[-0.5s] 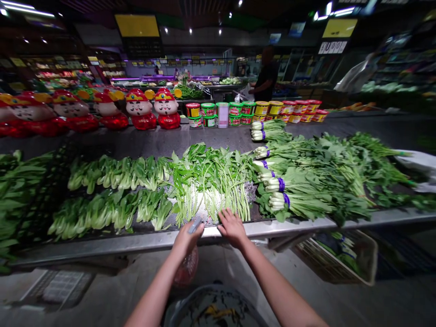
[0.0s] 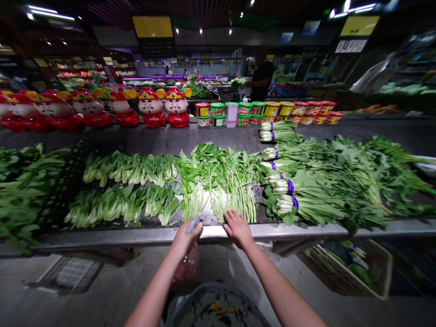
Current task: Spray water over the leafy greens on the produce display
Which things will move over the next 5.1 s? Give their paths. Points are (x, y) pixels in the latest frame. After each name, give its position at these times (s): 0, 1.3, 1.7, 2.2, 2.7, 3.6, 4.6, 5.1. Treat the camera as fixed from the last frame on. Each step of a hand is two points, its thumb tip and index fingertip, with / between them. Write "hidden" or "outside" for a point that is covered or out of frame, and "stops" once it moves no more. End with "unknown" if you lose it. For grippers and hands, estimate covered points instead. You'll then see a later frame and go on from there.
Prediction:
pink spray bottle with gray nozzle: (189, 258) (170, 261) (166, 261) (165, 274) (176, 262) (183, 220) (145, 221) (126, 225)
left hand: (202, 223)/(203, 221) (179, 224)/(178, 220) (175, 219)/(177, 222) (178, 230)/(180, 237) (189, 223)/(190, 226) (190, 186)/(190, 189) (155, 187)/(157, 189) (139, 190)/(142, 193)
right hand: (225, 225)/(224, 213) (225, 225)/(225, 221) (225, 225)/(225, 222) (226, 225)/(226, 222) (225, 225)/(226, 222) (226, 225)/(225, 222) (204, 213)/(204, 211) (185, 214)/(187, 212)

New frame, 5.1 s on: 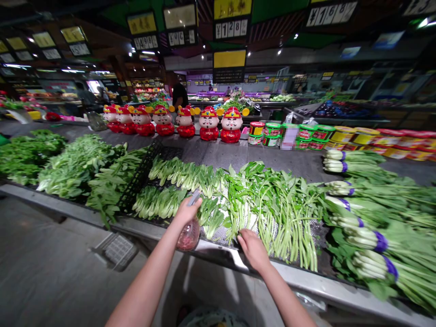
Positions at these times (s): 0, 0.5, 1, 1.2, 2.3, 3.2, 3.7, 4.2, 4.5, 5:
pink spray bottle with gray nozzle: (189, 231) (179, 227) (169, 223) (164, 223) (141, 217) (137, 213) (138, 217) (135, 217) stops
right hand: (240, 235)/(238, 232) (225, 232)/(224, 231) (211, 227)/(213, 221) (212, 226)/(216, 220) (213, 227)/(217, 222) stops

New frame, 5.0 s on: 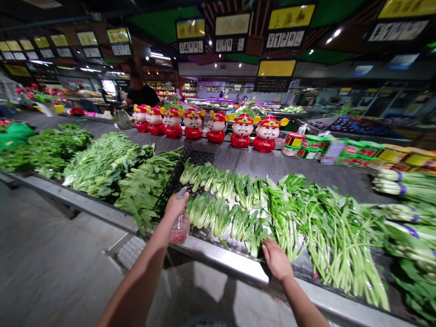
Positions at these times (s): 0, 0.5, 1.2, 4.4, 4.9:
pink spray bottle with gray nozzle: (180, 225) (175, 231) (165, 251) hidden (192, 265)
left hand: (188, 193)/(187, 200) (183, 198)/(183, 202) (175, 215)/(175, 219) unknown

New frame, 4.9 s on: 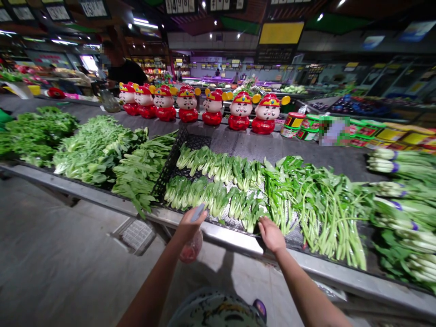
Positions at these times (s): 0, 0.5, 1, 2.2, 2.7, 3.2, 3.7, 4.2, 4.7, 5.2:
pink spray bottle with gray nozzle: (192, 243) (197, 244) (202, 245) (228, 246) (235, 254) (244, 264) (254, 275) (264, 267) (273, 252) (282, 253)
right hand: (259, 223)/(258, 219) (259, 223)/(258, 219) (259, 223)/(258, 219) (279, 227)/(276, 228) (286, 230)/(282, 232) (286, 232)/(283, 235) (287, 232)/(284, 235) (287, 231)/(281, 228) (306, 226)/(299, 223) (310, 232)/(301, 231)

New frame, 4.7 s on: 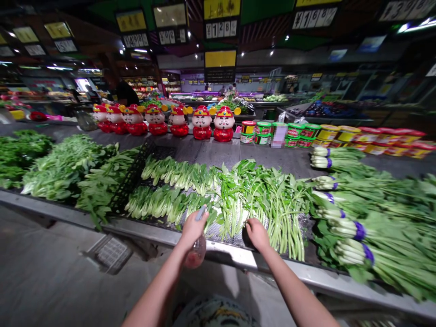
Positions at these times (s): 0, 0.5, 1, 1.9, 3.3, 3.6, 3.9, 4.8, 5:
pink spray bottle with gray nozzle: (196, 248) (203, 248) (208, 260) (222, 259) hidden (244, 246) (251, 246) (270, 237) (267, 239)
left hand: (207, 211)/(207, 216) (212, 212)/(212, 212) (218, 223)/(218, 224) (229, 224)/(228, 224) unknown
right hand: (248, 223)/(245, 222) (251, 229)/(247, 229) (251, 230)/(246, 229) (269, 235)/(264, 231) (269, 235)/(265, 230) (273, 233)/(268, 227) (285, 238)/(281, 236) (288, 238)/(285, 236) (288, 238)/(285, 236)

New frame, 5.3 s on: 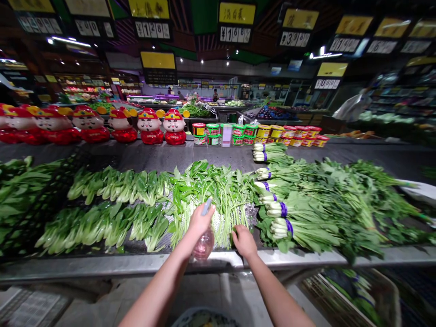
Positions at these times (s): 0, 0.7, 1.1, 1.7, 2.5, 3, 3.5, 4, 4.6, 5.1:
pink spray bottle with gray nozzle: (203, 241) (204, 244) (207, 245) (211, 245) (215, 246) (215, 252) (210, 260) (203, 279) (197, 288) (193, 286)
left hand: (215, 206)/(213, 212) (218, 207)/(216, 215) (223, 211)/(220, 218) (227, 209)/(226, 216) (232, 212)/(228, 221) (235, 220)/(232, 229) (230, 227)/(230, 224) (223, 238)/(222, 247) (218, 245)/(216, 256) (212, 251)/(208, 260)
right hand: (234, 231)/(233, 229) (234, 231)/(233, 230) (238, 229)/(238, 229) (246, 228)/(248, 234) stops

